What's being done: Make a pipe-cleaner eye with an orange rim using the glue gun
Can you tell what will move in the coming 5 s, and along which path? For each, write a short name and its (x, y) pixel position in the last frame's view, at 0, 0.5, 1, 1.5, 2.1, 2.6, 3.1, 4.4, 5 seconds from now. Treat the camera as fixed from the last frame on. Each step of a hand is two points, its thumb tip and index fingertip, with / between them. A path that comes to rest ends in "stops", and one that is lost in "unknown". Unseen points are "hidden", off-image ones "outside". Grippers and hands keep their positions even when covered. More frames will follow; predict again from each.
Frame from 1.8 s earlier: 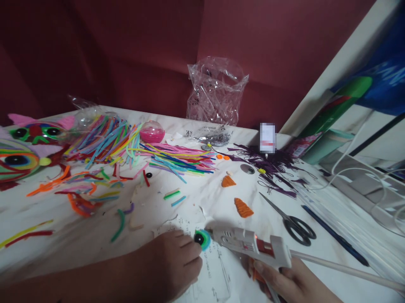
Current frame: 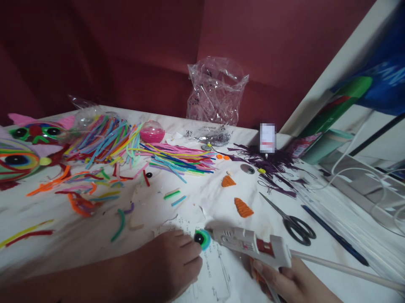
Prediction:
white hot glue gun: hidden hidden (262, 243) (271, 243) (265, 256) (262, 260) hidden hidden (253, 245)
white printed paper sheet: (206, 268) (206, 268) (205, 269) (205, 276) stops

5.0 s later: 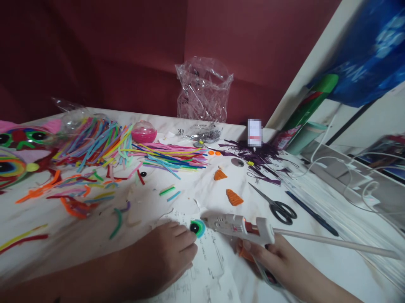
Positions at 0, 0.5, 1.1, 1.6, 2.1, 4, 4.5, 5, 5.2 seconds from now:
white hot glue gun: (242, 228) (248, 231) (245, 228) (252, 242) hidden (252, 253) (251, 253) (256, 243) (257, 233)
right hand: (240, 241)/(250, 257) (247, 245)/(251, 261) (244, 240)/(256, 257) (253, 255)/(255, 268) unknown

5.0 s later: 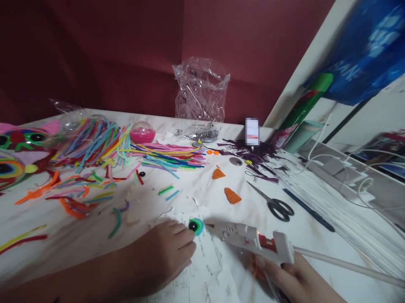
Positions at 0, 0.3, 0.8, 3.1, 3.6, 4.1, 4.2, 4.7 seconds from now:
white hot glue gun: (252, 239) (254, 230) (238, 225) (322, 197) (320, 200) (318, 204) stops
short pale orange pipe-cleaner piece: hidden hidden hidden hidden (182, 241) (193, 233) (195, 232) (204, 225)
right hand: (251, 254)/(260, 274) (249, 244)/(263, 269) (236, 238)/(248, 256) (332, 197)/(348, 214) (292, 202)/(287, 203) (179, 233)/(183, 240) (183, 233)/(185, 240) (215, 220)/(212, 229)

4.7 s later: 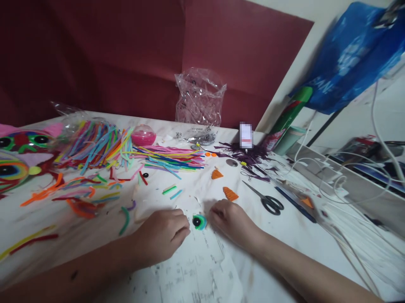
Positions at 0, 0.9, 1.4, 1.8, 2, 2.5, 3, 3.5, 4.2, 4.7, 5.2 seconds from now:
left hand: (186, 228)/(183, 239) (187, 229)/(184, 240) (187, 229)/(184, 240) (187, 228)/(185, 239) (187, 229)/(185, 238) (186, 229)/(184, 239) (186, 230)/(183, 240) (186, 227)/(186, 236) (182, 220)/(188, 215) (181, 222)/(190, 205) (180, 211)/(186, 209)
right hand: (217, 215)/(215, 223) (216, 221)/(209, 223) (217, 216)/(211, 216) (213, 226)/(202, 218) (218, 221)/(209, 214) (213, 211)/(207, 209) (213, 201)/(211, 200) (225, 192)/(223, 192) (223, 196)/(221, 202) (208, 206)/(212, 210) (219, 189)/(221, 200)

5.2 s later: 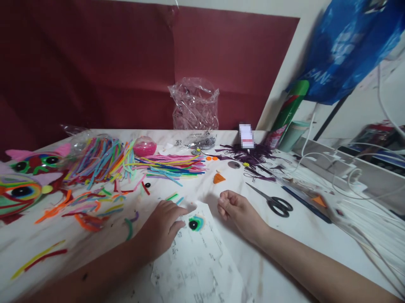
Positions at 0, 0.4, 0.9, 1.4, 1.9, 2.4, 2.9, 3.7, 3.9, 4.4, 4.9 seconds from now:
green and blue pipe-cleaner eye: (196, 224) (196, 224) (196, 224) (194, 235) (193, 243) (198, 231) (195, 227) stops
short pale orange pipe-cleaner piece: (204, 221) (204, 221) (204, 221) (203, 231) (200, 237) (202, 229) (203, 223) stops
white printed paper sheet: (193, 259) (195, 262) (193, 266) (191, 271) (188, 278) (187, 263) (184, 261) stops
left hand: (181, 220)/(187, 217) (183, 220)/(190, 220) (183, 218)/(189, 221) (187, 231)/(191, 218) (191, 240)/(193, 224) (193, 232)/(195, 223) (180, 215)/(174, 226) (187, 227)/(188, 231) (187, 226)/(187, 232) (164, 191)/(163, 199) (157, 220)/(154, 227)
right hand: (217, 195)/(222, 206) (212, 205)/(216, 213) (209, 208)/(216, 220) (202, 222)/(218, 231) (201, 242)/(209, 247) (211, 222)/(217, 223) (218, 202)/(226, 211) (208, 217)/(209, 226) (212, 214)/(216, 223) (218, 203)/(218, 209) (221, 201)/(221, 206)

